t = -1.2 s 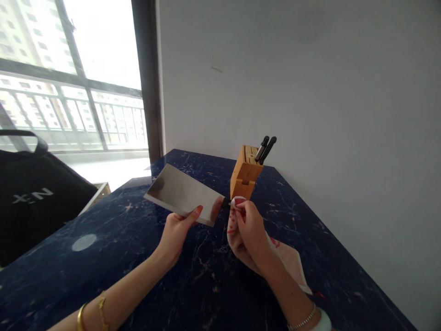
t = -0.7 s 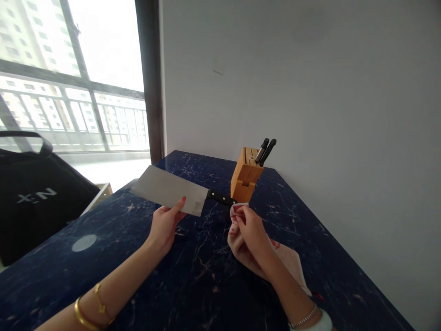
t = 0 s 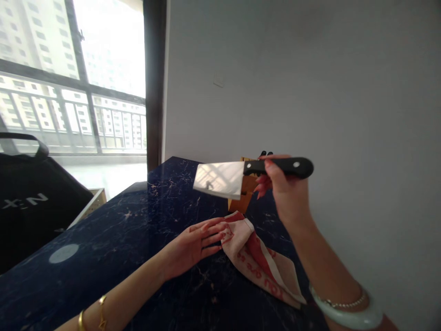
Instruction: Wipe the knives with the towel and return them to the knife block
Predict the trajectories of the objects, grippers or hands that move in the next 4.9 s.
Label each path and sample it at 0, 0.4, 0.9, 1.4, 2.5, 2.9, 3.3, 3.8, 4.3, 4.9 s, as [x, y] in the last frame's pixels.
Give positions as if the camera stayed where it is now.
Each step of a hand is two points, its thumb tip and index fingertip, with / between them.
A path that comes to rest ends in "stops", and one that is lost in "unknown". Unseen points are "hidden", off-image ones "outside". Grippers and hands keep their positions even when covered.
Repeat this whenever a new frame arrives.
black-handled cleaver: [238, 177] [284, 134] [255, 140] [248, 149] stops
slim knife with steel and black handle: [263, 154] [263, 154] [263, 154] [259, 160] [216, 224] [190, 214] [197, 207] [210, 206] [216, 228] [220, 236]
red and white towel: [257, 255] [257, 255] [257, 255] [257, 255] [257, 255] [265, 249] [258, 234] [278, 243] [278, 246] [271, 248]
left hand: [208, 225]/[219, 218] [212, 232]/[217, 222] [208, 230]/[214, 221] [205, 227]/[212, 221] [215, 229]/[228, 232] [200, 222]/[201, 222] [201, 221]/[204, 223] [202, 217]/[203, 226] [209, 236]/[205, 239] [216, 247]/[213, 247]
right hand: [267, 163]/[263, 160] [312, 101]/[303, 106] [258, 117]/[262, 121] [251, 153]/[261, 154] [229, 238]/[225, 233] [235, 259]/[231, 236] [257, 227]/[254, 226] [252, 227]/[250, 219] [252, 223]/[252, 222] [230, 232]/[227, 228]

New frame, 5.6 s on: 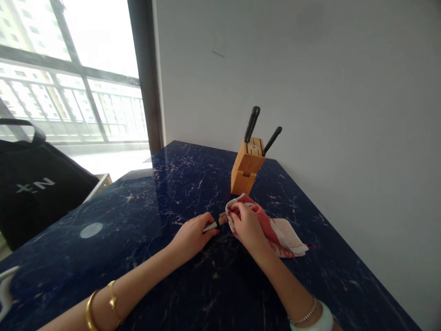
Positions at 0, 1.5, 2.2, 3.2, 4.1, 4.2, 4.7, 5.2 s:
slim knife with steel and black handle: [221, 220] [219, 224] [217, 227] [219, 225] [215, 228] [215, 228] [220, 222] [221, 224]
right hand: [230, 215]/[226, 213] [234, 214]/[228, 210] [228, 223]/[225, 220] [233, 215]/[230, 216] [226, 225]/[217, 218] [225, 224]/[218, 220] [232, 213]/[228, 211] [234, 214]/[230, 211]

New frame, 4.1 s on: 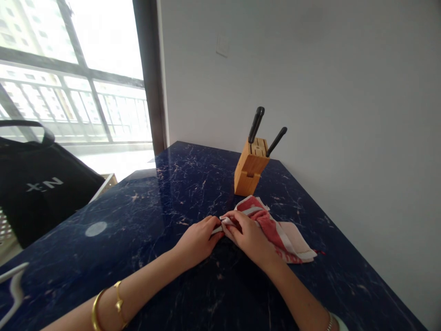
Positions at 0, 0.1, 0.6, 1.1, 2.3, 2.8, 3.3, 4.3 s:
slim knife with steel and black handle: [220, 228] [220, 229] [224, 222] [225, 225] [228, 216] [226, 220] [228, 216] [228, 213]
red and white towel: [275, 233] [275, 233] [275, 233] [275, 233] [278, 235] [276, 233] [282, 235] [261, 231]
left hand: [222, 232]/[222, 230] [222, 232]/[223, 230] [221, 230]/[221, 231] [221, 233]/[220, 231] [221, 229]/[217, 226] [221, 232]/[217, 229] [222, 229]/[217, 225] [219, 225]/[216, 222]
right hand: [230, 225]/[222, 218] [229, 224]/[223, 220] [236, 214]/[233, 211] [238, 215]/[234, 212] [242, 211]/[238, 208] [239, 215]/[234, 213] [247, 209]/[242, 203] [260, 202]/[259, 198]

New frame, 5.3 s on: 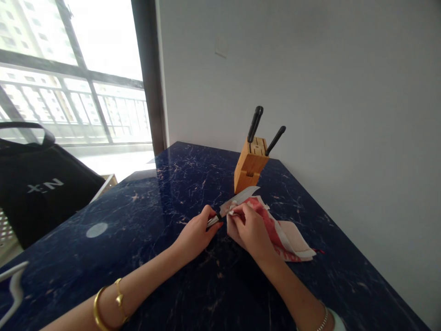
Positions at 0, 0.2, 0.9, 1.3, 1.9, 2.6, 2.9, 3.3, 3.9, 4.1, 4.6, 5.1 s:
left hand: [220, 223]/[217, 220] [221, 224]/[216, 222] [221, 228]/[217, 225] [220, 229]/[218, 226] [221, 227]/[219, 222] [220, 228]/[221, 225] [221, 225]/[222, 224] [223, 238]/[223, 229] [222, 232]/[219, 229] stops
right hand: [235, 215]/[231, 214] [236, 213]/[233, 212] [232, 221]/[227, 221] [229, 218]/[225, 218] [229, 218]/[224, 216] [230, 218]/[224, 215] [231, 217]/[224, 214] [229, 217]/[222, 212] [228, 217]/[224, 212] [226, 219]/[222, 214] [229, 222]/[227, 225] [231, 224]/[227, 227]

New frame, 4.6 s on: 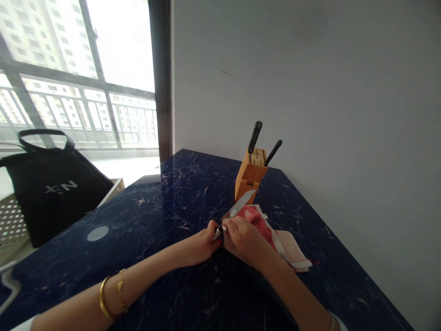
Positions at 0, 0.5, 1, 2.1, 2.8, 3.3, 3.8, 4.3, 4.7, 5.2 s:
right hand: [228, 228]/[226, 230] [230, 229]/[226, 232] [232, 227]/[227, 226] [229, 224]/[230, 221] [230, 224]/[231, 223] [229, 224]/[229, 223] [226, 227]/[224, 222] [227, 226]/[223, 223] [228, 227]/[224, 226] [230, 227]/[225, 222]

